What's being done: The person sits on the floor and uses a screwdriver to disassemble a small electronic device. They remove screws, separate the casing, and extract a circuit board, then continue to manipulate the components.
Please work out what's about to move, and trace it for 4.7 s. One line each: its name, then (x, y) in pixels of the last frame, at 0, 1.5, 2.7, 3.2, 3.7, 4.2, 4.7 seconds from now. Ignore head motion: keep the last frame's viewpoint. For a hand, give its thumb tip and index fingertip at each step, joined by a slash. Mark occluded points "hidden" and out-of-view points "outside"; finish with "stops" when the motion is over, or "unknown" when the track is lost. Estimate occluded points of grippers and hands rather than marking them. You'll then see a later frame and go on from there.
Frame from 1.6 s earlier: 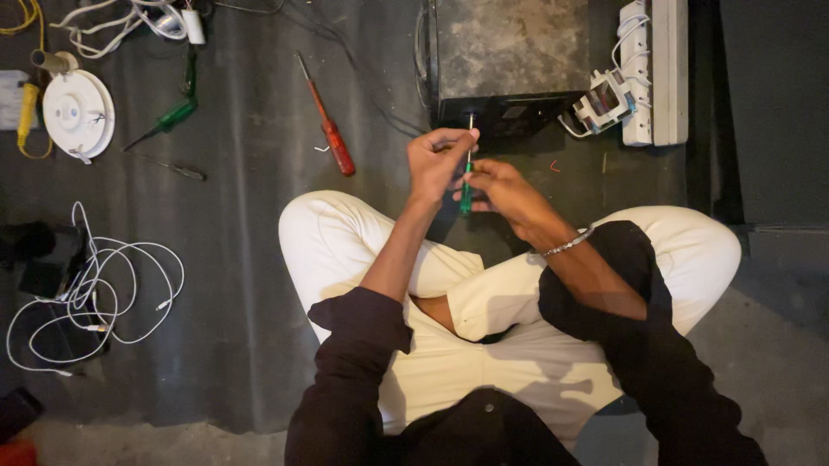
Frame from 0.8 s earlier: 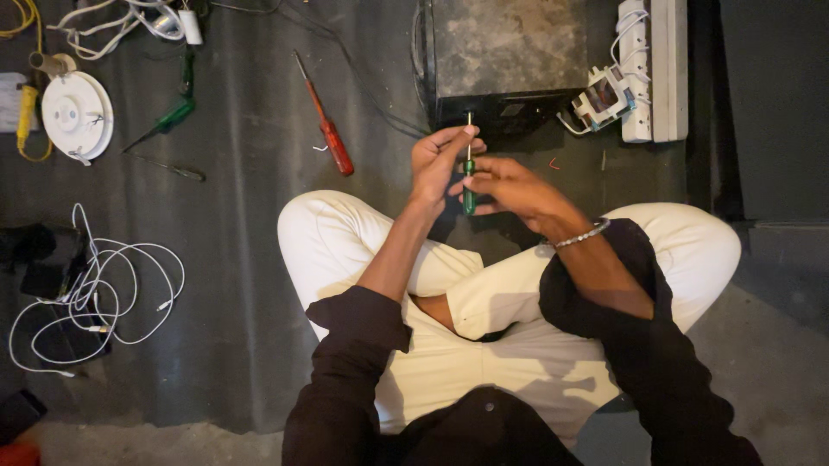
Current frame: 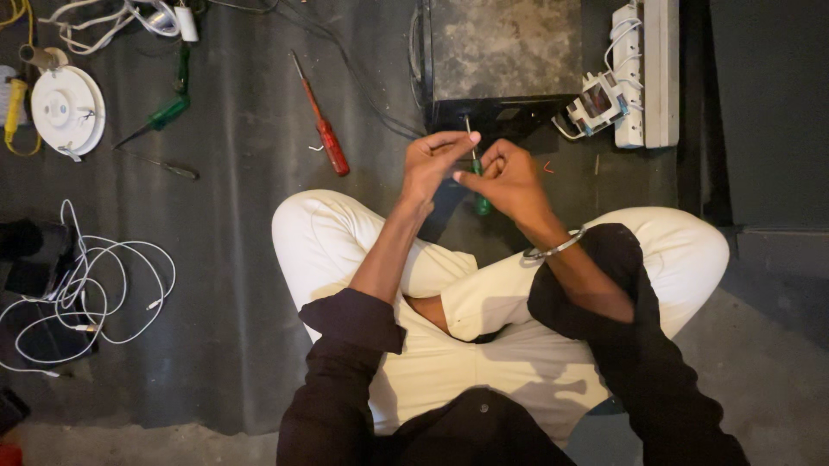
green-handled screwdriver: (477, 166) (463, 167) (462, 171) stops
left hand: (473, 139)/(473, 139) (462, 135)/(473, 125) (464, 152)/(456, 147) stops
right hand: (460, 178)/(486, 169) (459, 180)/(455, 181) (463, 187)/(470, 180) (461, 188)/(468, 177) (460, 188)/(467, 176) (457, 184)/(453, 185) (445, 187)/(451, 181)

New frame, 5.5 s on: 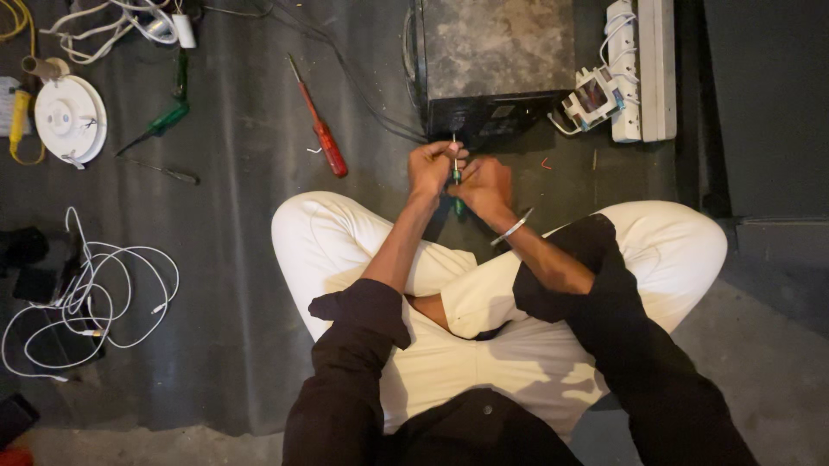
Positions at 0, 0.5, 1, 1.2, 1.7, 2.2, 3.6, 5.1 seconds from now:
green-handled screwdriver: (456, 175) (460, 176) (461, 175) (463, 173) (462, 172) (460, 174) (459, 174) (490, 140)
right hand: (447, 189)/(461, 186) (451, 185)/(457, 187) (458, 172)/(472, 169) (459, 173)/(473, 161) (451, 180)/(478, 160) (450, 190)/(466, 184) (447, 186)/(462, 179) (460, 140)/(479, 115)

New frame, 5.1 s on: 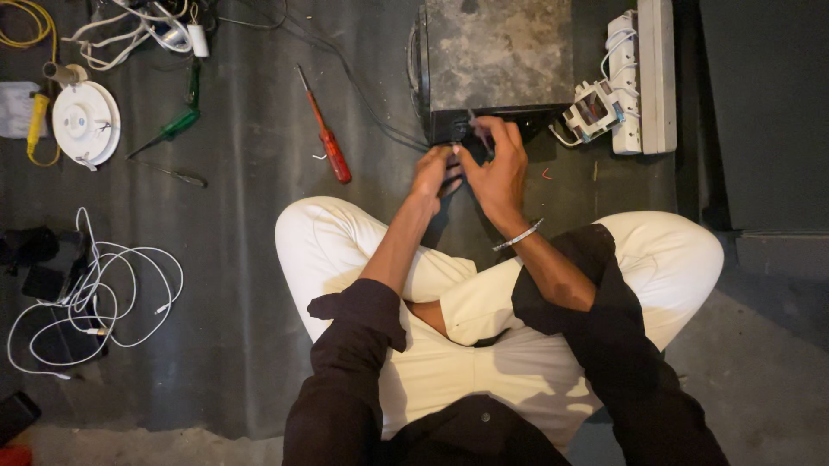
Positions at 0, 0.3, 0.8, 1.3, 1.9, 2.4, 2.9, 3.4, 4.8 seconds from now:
left hand: (451, 147)/(457, 150) (453, 146)/(463, 150) (455, 148)/(461, 146) (450, 145)/(463, 147) (457, 148)/(468, 150) (447, 138)/(453, 144) (446, 133)/(443, 126) stops
right hand: (458, 145)/(476, 121) (464, 143)/(475, 126) (485, 137)/(481, 125) (479, 136)/(481, 123) (480, 136)/(481, 122) (473, 138)/(480, 121) (466, 140)/(471, 128) (466, 144)/(469, 133) (458, 148)/(461, 126)

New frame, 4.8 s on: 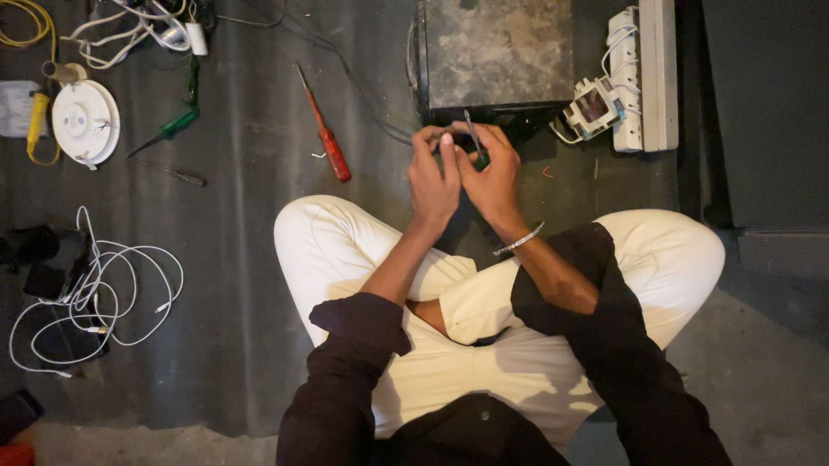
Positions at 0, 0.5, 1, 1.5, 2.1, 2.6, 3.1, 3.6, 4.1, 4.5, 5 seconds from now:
green-handled screwdriver: (481, 155) (487, 157) (489, 157) (490, 159) (486, 162) (489, 162) (484, 161) (482, 164) (478, 164) (480, 159) (496, 148)
left hand: (448, 138)/(439, 131) (448, 141)/(440, 133) (452, 140)/(448, 133) (443, 141)/(433, 131) (449, 144)/(443, 134) (455, 142)/(447, 134) (441, 138)/(434, 130) (436, 138)/(433, 133) (437, 138)/(433, 133) (428, 137)/(432, 136) (451, 154)/(445, 147)
right hand: (459, 148)/(462, 126) (459, 148)/(464, 129) (457, 149)/(460, 133) (454, 151)/(467, 128) (456, 154)/(462, 136) (456, 153)/(464, 132) (450, 156)/(464, 130) (447, 161)/(465, 132) (445, 161)/(459, 137) (449, 155)/(472, 125) (477, 153)/(478, 130)

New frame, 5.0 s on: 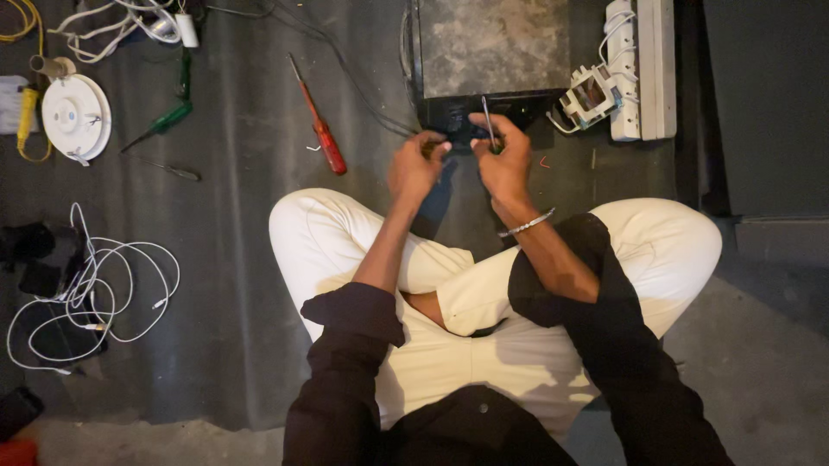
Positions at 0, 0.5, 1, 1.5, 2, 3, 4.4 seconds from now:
left hand: (447, 146)/(441, 139) (453, 130)/(445, 119) (448, 130)/(443, 126) (450, 133)/(445, 125) (452, 137)/(441, 129) (450, 149)/(437, 143) (447, 136)/(434, 138)
right hand: (474, 144)/(475, 121) (468, 145)/(470, 118) (459, 144)/(467, 118) (456, 146)/(466, 123) (464, 143)/(466, 127) (460, 152)/(458, 138) (465, 144)/(466, 133)

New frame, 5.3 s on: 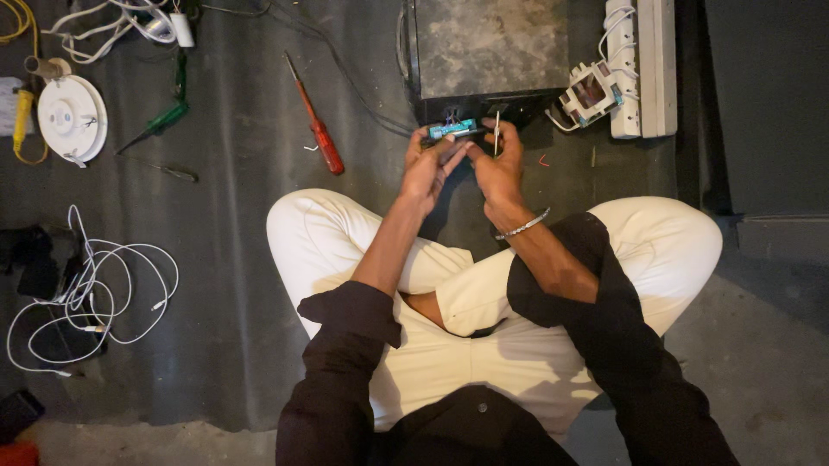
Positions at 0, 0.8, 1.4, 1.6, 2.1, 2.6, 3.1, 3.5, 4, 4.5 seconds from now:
right hand: (468, 145)/(486, 121) (488, 145)/(492, 133) (485, 142)/(474, 119) (484, 140)/(468, 124) (467, 137)/(468, 124) (461, 135)/(479, 133) (469, 139)/(471, 132) (469, 137)/(472, 133) (459, 138)/(469, 128) (463, 141)/(476, 135)

